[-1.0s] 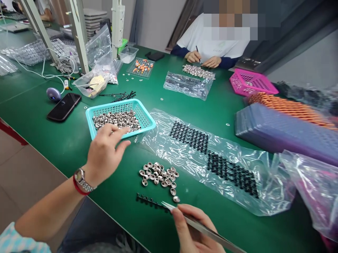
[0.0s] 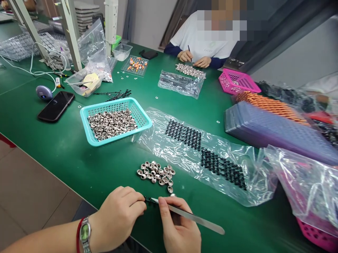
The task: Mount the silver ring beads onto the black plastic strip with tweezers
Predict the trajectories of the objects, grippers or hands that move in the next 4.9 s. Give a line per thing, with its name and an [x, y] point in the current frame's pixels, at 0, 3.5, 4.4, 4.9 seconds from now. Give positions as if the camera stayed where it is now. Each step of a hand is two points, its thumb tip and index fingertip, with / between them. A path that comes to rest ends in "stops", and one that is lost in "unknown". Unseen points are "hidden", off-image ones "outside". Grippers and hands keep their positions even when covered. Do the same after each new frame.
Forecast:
black plastic strip: [151, 201] [173, 209] stops
left hand: [142, 202]/[146, 211] [185, 248]/[177, 230] [186, 250]/[177, 234] [180, 247]/[177, 236]

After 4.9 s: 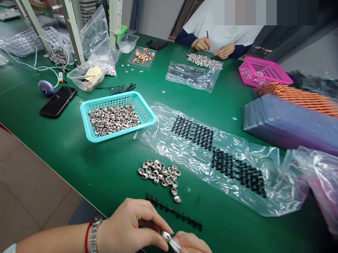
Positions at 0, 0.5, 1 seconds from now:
metal tweezers: hidden [217, 232] [201, 225]
left hand: outside/[177, 241] [132, 149]/[139, 143] [142, 179]/[141, 178]

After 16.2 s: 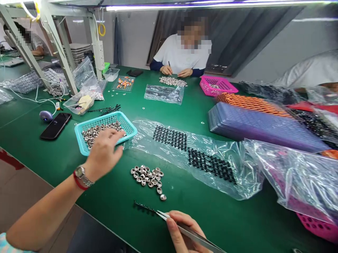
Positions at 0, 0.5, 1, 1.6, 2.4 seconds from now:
metal tweezers: hidden hidden [185, 229] [170, 215] [170, 213]
left hand: [120, 145]/[128, 135] [151, 196]/[150, 194] [130, 192]/[134, 198] [132, 213]/[140, 221] [131, 215]/[137, 222]

